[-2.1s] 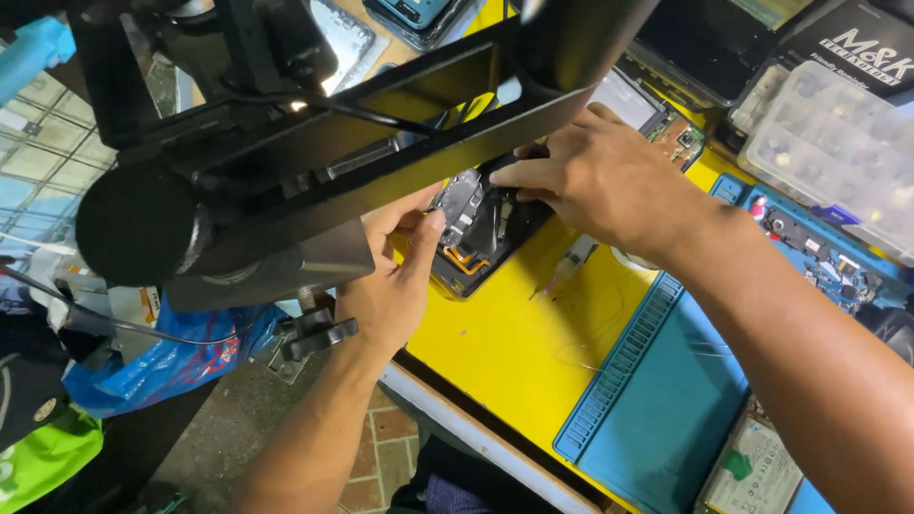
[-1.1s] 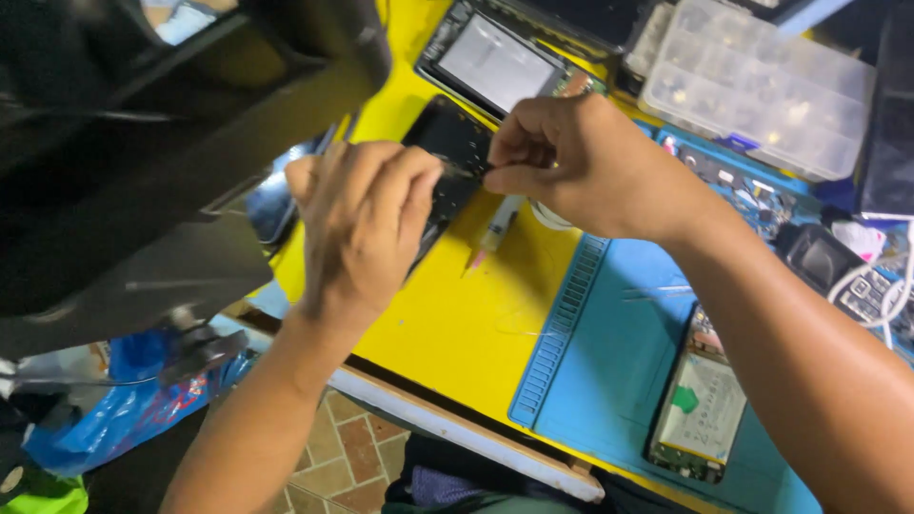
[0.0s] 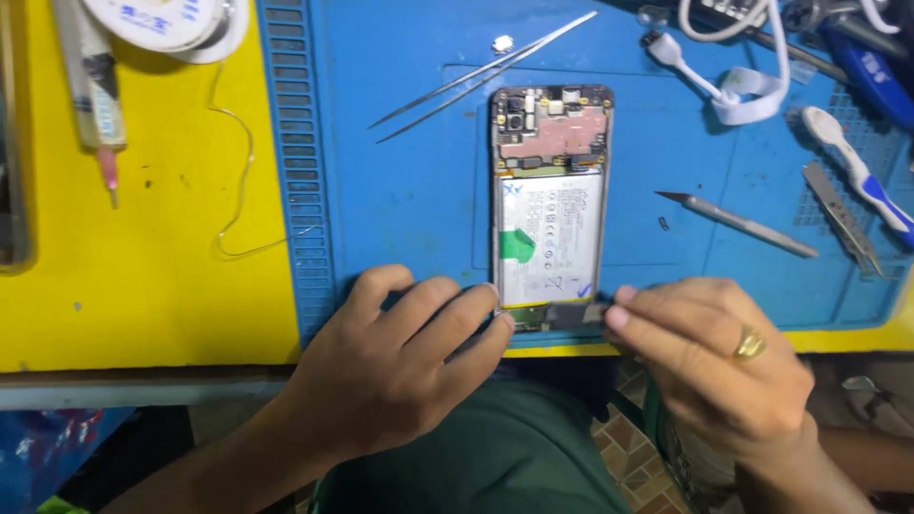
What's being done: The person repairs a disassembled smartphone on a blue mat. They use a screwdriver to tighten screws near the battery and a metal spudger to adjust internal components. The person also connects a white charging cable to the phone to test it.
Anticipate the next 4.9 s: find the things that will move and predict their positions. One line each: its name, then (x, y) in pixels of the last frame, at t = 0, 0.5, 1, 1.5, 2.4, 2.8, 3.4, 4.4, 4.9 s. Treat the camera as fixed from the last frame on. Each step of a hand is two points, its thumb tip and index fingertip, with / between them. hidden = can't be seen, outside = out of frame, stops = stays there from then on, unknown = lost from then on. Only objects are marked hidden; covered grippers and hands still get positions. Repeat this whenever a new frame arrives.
small black speaker module: (574, 313) (532, 326) (526, 333) (533, 326) (542, 317) stops
left hand: (496, 336)/(500, 323) (483, 337)/(467, 332) (471, 337)/(459, 337) (489, 343)/(498, 320) (516, 340)/(510, 322) (539, 342)/(527, 331) (529, 332)/(546, 324) (422, 352)/(424, 342) outside
right hand: (629, 338)/(614, 312) (599, 361)/(562, 326) (591, 367)/(556, 330) (583, 356)/(550, 321) (613, 371)/(597, 315) (605, 335)/(607, 311) (722, 247)/(731, 242) (807, 39)/outside unknown

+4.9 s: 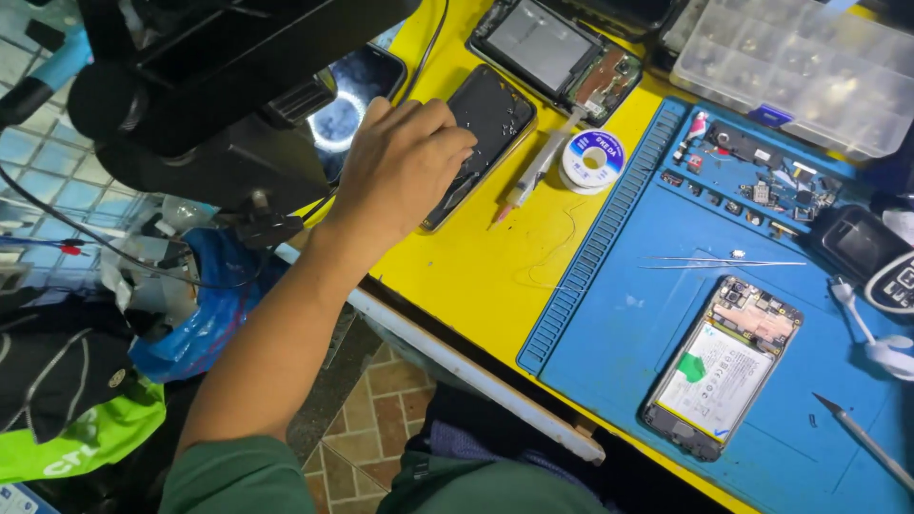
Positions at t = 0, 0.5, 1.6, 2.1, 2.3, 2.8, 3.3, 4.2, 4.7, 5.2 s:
silver precision screwdriver: hidden hidden outside (792, 513) outside (790, 507) outside (782, 500) (766, 486) outside
left hand: (465, 150)/(470, 137) (473, 152)/(459, 166) (707, 454)/(727, 447) (695, 440)/(713, 435) (687, 430)/(696, 420) (689, 424)/(690, 418) (665, 426)/(714, 439) (671, 420)/(679, 410) (651, 424)/(685, 422) (652, 413)/(671, 409)

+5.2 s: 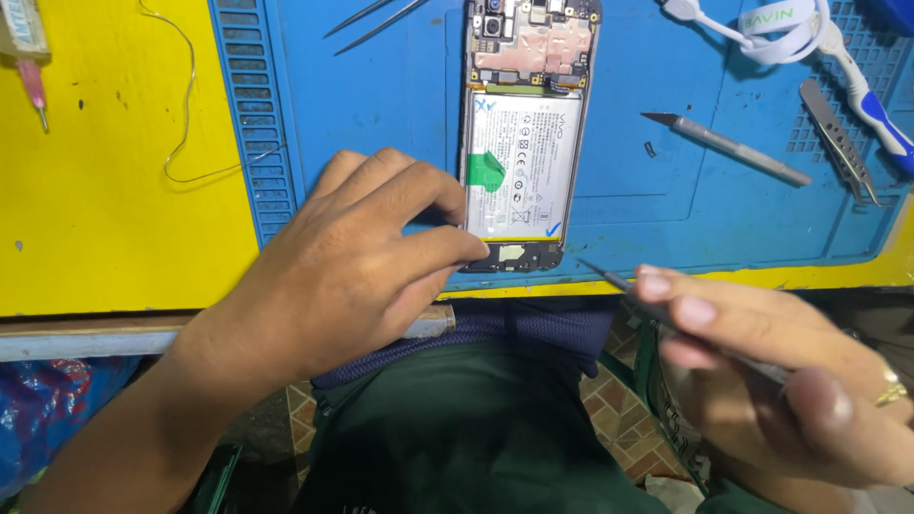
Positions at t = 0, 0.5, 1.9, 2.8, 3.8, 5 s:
silver precision screwdriver: (678, 323) (645, 314) (609, 311) (618, 298) (570, 316) (511, 296)
left hand: (460, 261)/(474, 247) (457, 271)/(471, 250) (421, 284)/(408, 282) outside (467, 243)/(454, 240) (464, 257)/(461, 234)
right hand: (790, 373)/(687, 316) (723, 360)/(642, 305) (634, 312)/(658, 321) (614, 300)/(661, 283) (552, 295)/(647, 348) (563, 335)/(530, 325)

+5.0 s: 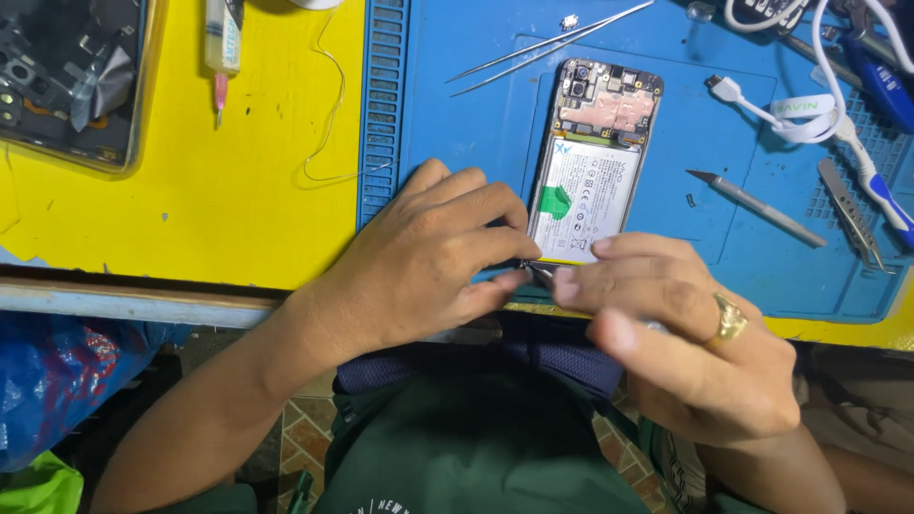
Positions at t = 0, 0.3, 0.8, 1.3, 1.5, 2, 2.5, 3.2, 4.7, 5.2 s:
opened smartphone with exposed battery: (593, 174) (593, 174) (593, 174) (593, 174) (593, 174) (575, 193) (600, 204) (591, 190) (817, 295) (817, 295)
silver precision screwdriver: (586, 296) (580, 306) (581, 302) (566, 273) (764, 202) (842, 165) (862, 223) outside (726, 109) (726, 109)
white charging cable with label: (804, 119) (804, 119) (804, 119) (804, 119) (804, 119) (804, 119) (804, 119) (804, 119) (852, 151) (788, 156)
left hand: (523, 275)/(526, 254) (526, 279)/(528, 263) (520, 285)/(539, 266) (534, 285)/(533, 262) (557, 282)/(557, 255) (709, 239)/(695, 222) (721, 230)/(706, 213) (676, 204)/(651, 39) (855, 174)/(857, 150) (748, 232)/(768, 208)
right hand: (622, 331)/(605, 315) (559, 343)/(572, 329) (605, 331)/(587, 322) (607, 315)/(597, 292) (756, 258)/(750, 221) (845, 196)/(873, 155) (855, 253)/(865, 245) outside outside outside

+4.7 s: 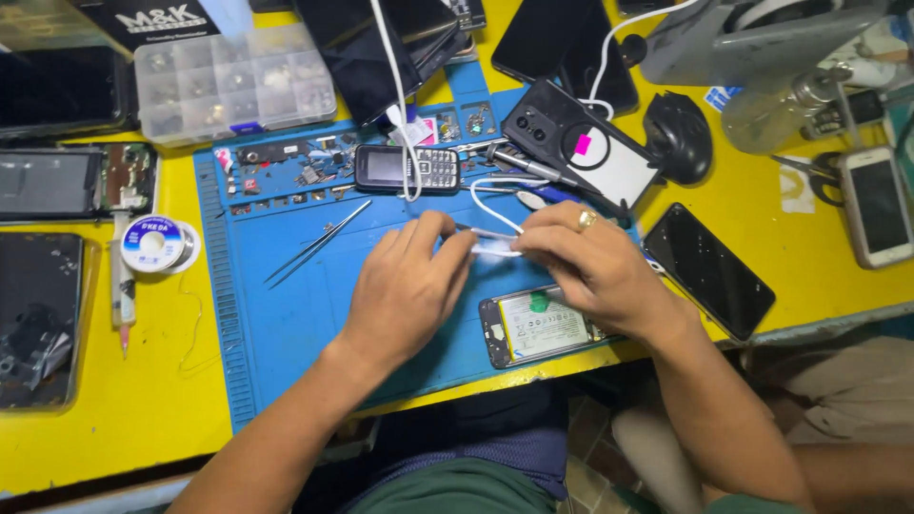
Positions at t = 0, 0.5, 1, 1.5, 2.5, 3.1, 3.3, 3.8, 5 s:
white charging cable with label: (494, 236) (420, 259) (246, 208) (264, 264) (473, 250) (471, 251) (474, 236) (462, 192) (466, 256)
cased phone with pink sticker: (581, 146) (574, 143) (626, 144) (561, 103) (581, 142) stops
perforated curved metal tweezers: (585, 252) (585, 252) (585, 252) (585, 252) (588, 245) (683, 279) (694, 294) (613, 334) (523, 413)
left hand: (473, 253)/(468, 241) (362, 314)/(366, 299) (48, 335)/(13, 339) (70, 496)/(112, 440) (514, 368)/(491, 295) (510, 373)/(492, 291) (505, 309)/(501, 276) (503, 234)/(506, 243) (455, 361)/(457, 353)
right hand: (539, 249)/(517, 245) (580, 193)/(586, 114) (613, 193)/(637, 135) (579, 140)/(591, 107) (628, 271)/(636, 262) (723, 282)/(738, 277) (733, 290)/(753, 285) (597, 344)/(590, 305) (484, 379)/(477, 356)

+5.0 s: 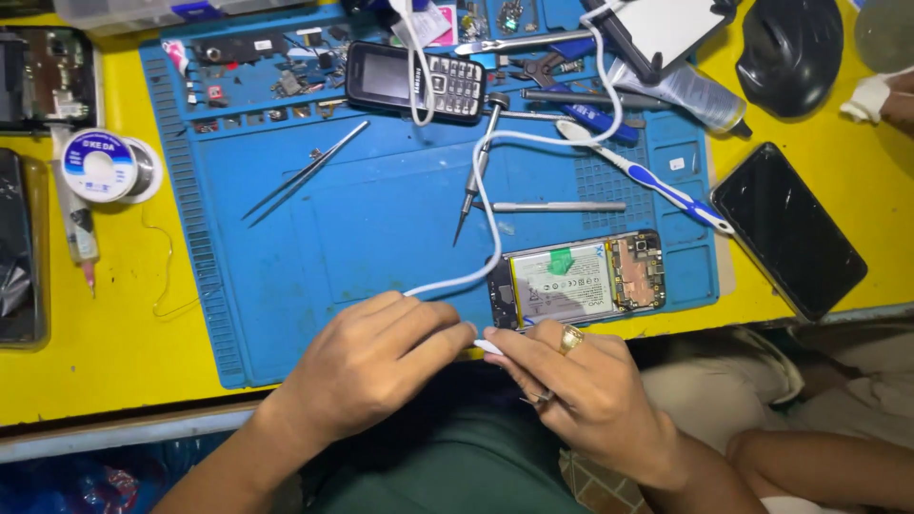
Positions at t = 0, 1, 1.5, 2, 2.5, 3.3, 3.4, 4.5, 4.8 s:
white charging cable with label: (486, 200) (396, 169) (451, 188) (464, 186) (461, 171) (461, 163) (467, 159) (451, 172) (446, 180)
perforated curved metal tweezers: (540, 397) (626, 271) (649, 261) (652, 249) (668, 251) (667, 235) (668, 240) (668, 272) (666, 278)
left hand: (461, 339)/(465, 327) (374, 296)/(390, 271) (454, 298)/(448, 285) (458, 307)/(465, 289) (452, 319)/(469, 298) (474, 289)/(468, 282) (472, 304)/(470, 285) (478, 304)/(484, 282) (477, 304)/(483, 284)
right hand: (497, 357)/(490, 330) (633, 302)/(621, 242) (661, 258)/(653, 244) (665, 261)/(660, 231) (684, 266)/(694, 235) (714, 251)/(687, 217) (706, 278)/(668, 249) (667, 278)/(660, 274) (672, 283)/(657, 279)

